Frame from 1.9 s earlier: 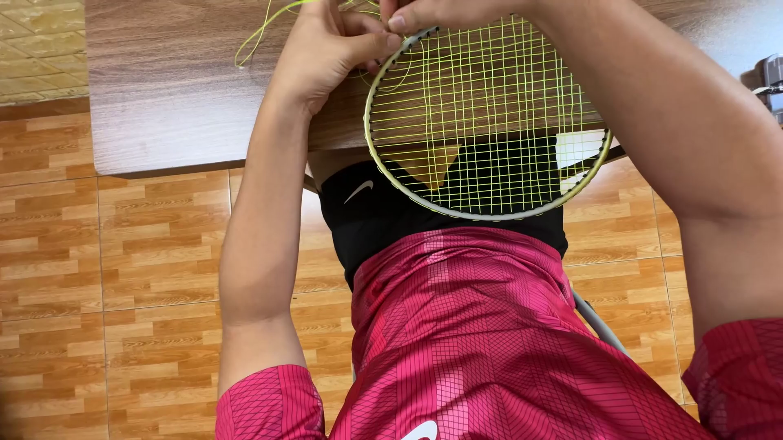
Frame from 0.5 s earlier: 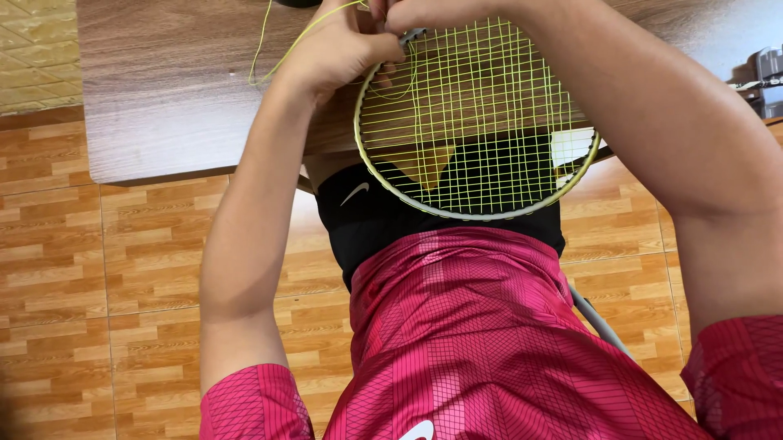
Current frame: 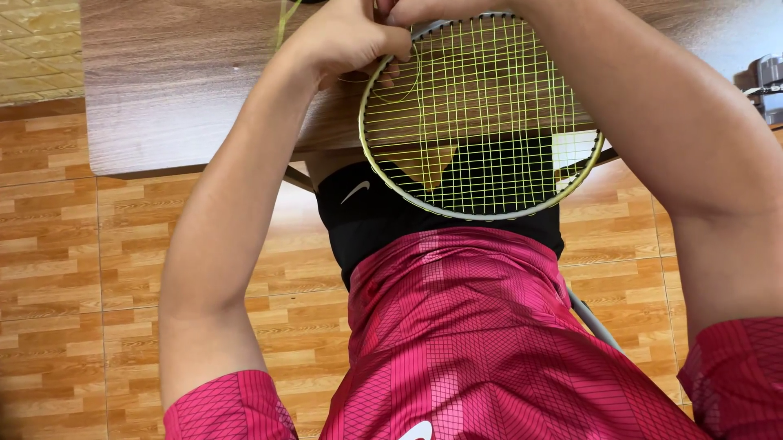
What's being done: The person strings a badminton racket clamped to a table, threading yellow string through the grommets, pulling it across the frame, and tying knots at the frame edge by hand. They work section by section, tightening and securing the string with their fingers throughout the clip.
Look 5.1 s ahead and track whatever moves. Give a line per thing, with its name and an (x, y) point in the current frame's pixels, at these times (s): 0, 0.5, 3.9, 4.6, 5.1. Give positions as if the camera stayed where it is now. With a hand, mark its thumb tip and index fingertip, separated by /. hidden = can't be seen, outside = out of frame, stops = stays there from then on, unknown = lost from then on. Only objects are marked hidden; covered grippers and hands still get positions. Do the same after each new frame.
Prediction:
yellow racket string: (286, 17) (367, 74) (395, 42) (403, 61) (398, 74)
left hand: (403, 56)/(409, 38) (391, 49)/(396, 28) (409, 51)/(404, 59) (407, 4)/(416, 27) outside/(413, 25)

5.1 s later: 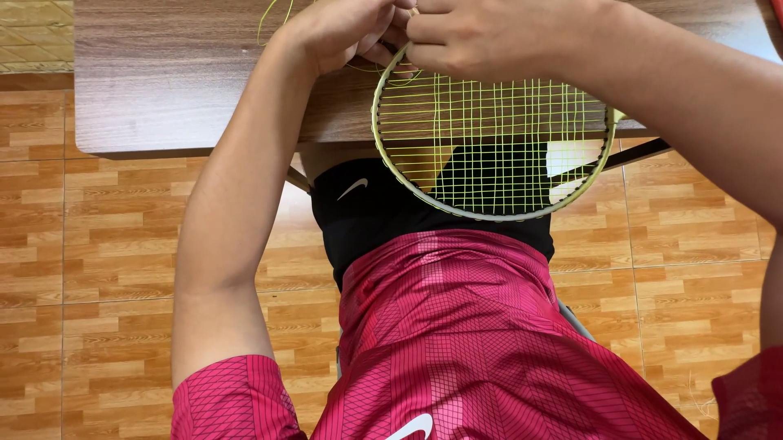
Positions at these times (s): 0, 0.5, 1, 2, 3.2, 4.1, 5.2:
yellow racket string: (404, 71) (396, 68) (393, 14) (387, 12) (385, 6) (387, 10) (396, 43)
left hand: outside/(420, 24) outside/(422, 23) outside/(354, 0) (397, 59)/(392, 53) (401, 57)/(411, 21) (398, 68)/(411, 19) (396, 50)/(420, 11)
right hand: (446, 54)/(435, 49) (427, 47)/(425, 40) outside/(451, 12) (431, 47)/(428, 37) (426, 68)/(424, 56) (426, 63)/(430, 51) (424, 58)/(431, 48)

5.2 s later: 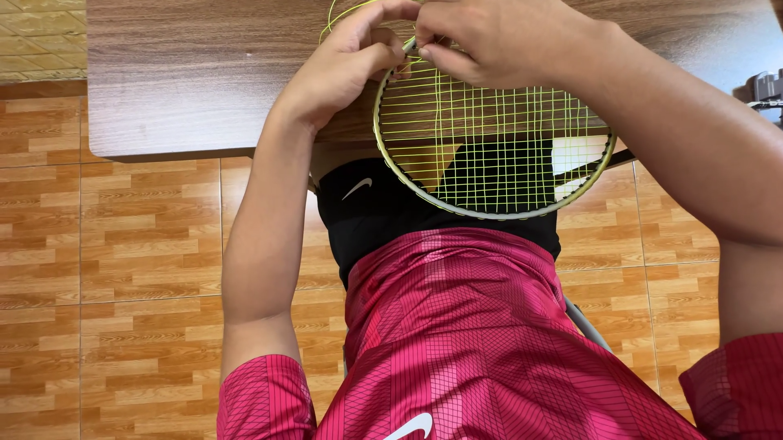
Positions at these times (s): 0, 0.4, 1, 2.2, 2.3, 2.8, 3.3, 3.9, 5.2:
yellow racket string: (398, 43) (400, 45) (401, 37) (399, 26) stops
left hand: (398, 50)/(421, 10) (398, 72)/(423, 12) (409, 74)/(422, 11) (399, 46)/(416, 7) (398, 46)/(413, 5) (400, 46)/(417, 8) (400, 54)/outside (401, 57)/outside (402, 52)/outside
right hand: (425, 57)/(432, 47) (425, 59)/(432, 51) (427, 57)/(436, 51) (428, 52)/(435, 42) (431, 49)/(437, 38) (426, 56)/(430, 41) (432, 50)/(437, 40) (435, 41)/(442, 33) (439, 44)/(447, 35)

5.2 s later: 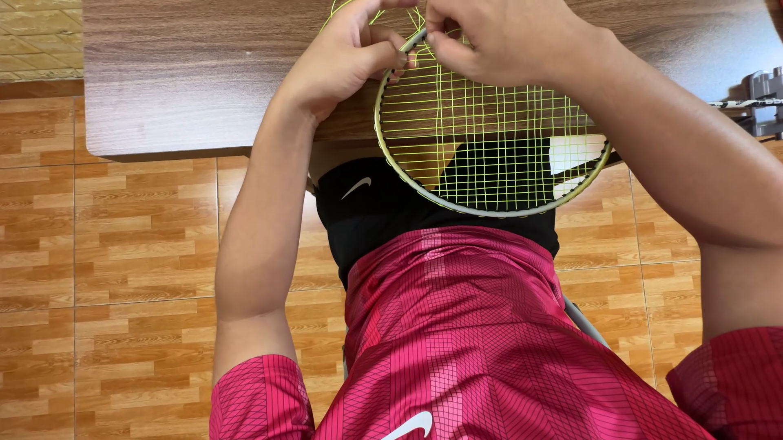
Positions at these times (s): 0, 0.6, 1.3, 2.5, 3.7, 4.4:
yellow racket string: (401, 22) (400, 33) (374, 24) (382, 24) (394, 22) (392, 27)
left hand: (401, 51)/outside (401, 71)/(421, 9) (394, 85)/(389, 63) (382, 53)/(374, 53) (407, 76)/(407, 42) (411, 88)/(415, 33)
right hand: (438, 42)/(446, 33) (423, 51)/(433, 41) (409, 61)/(422, 50) (411, 67)/(404, 73) (437, 84)/(440, 73) (431, 81)/(432, 71)

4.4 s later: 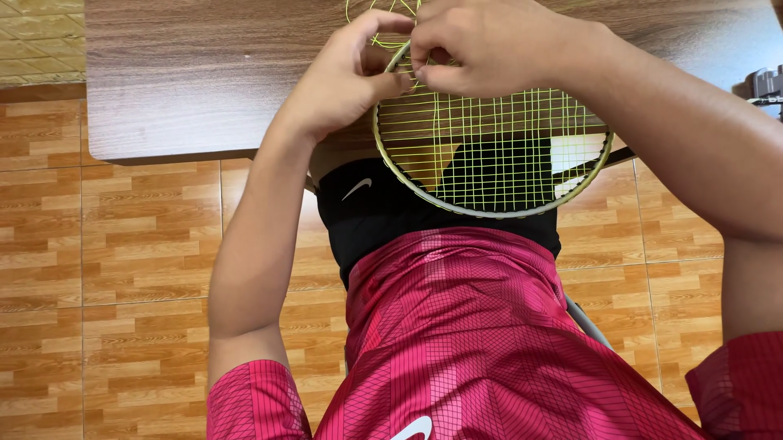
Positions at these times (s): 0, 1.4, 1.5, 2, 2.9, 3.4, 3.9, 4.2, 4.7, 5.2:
yellow racket string: (389, 22) (391, 28) (390, 29) (389, 29) (392, 21) (397, 19) (399, 15) (400, 21) (397, 33) (399, 35)
left hand: (408, 84)/(412, 28) (400, 80)/(407, 16) (400, 79)/(405, 16) (407, 86)/(404, 12) (410, 93)/(399, 74) (405, 84)/(399, 73) (408, 72)/(397, 63) (412, 95)/(401, 87) (373, 92)/(355, 56) (391, 92)/(369, 20)
right hand: (428, 76)/(430, 67) (428, 78)/(424, 71) (429, 78)/(423, 71) (428, 76)/(427, 69) (425, 76)/(423, 69) (427, 74)/(428, 68) (424, 54)/(411, 51) (426, 83)/(427, 79) (425, 52)/(437, 44) (425, 53)/(435, 39)

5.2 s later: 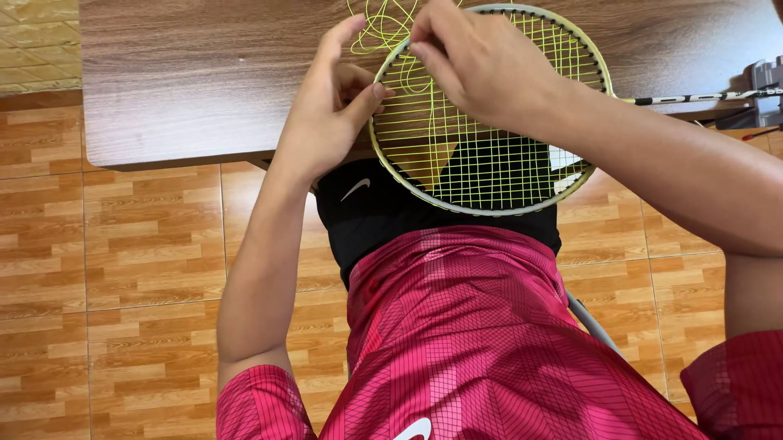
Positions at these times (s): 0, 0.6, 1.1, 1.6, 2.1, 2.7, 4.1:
yellow racket string: (391, 34) (394, 34) (396, 23) (397, 20) (397, 18) (395, 18) (390, 30)
left hand: (386, 92)/(361, 20) (391, 97)/(384, 29) (389, 95)/(381, 27) (392, 98)/(381, 29) (392, 104)/(385, 34) (394, 108)/(375, 27) (390, 94)/(389, 97)
right hand: (418, 52)/(428, 38) (414, 64)/(426, 48) (413, 75)/(421, 58) (406, 94)/(419, 79) (412, 101)/(422, 89) (408, 98)/(418, 87) (522, 287)/(505, 279)

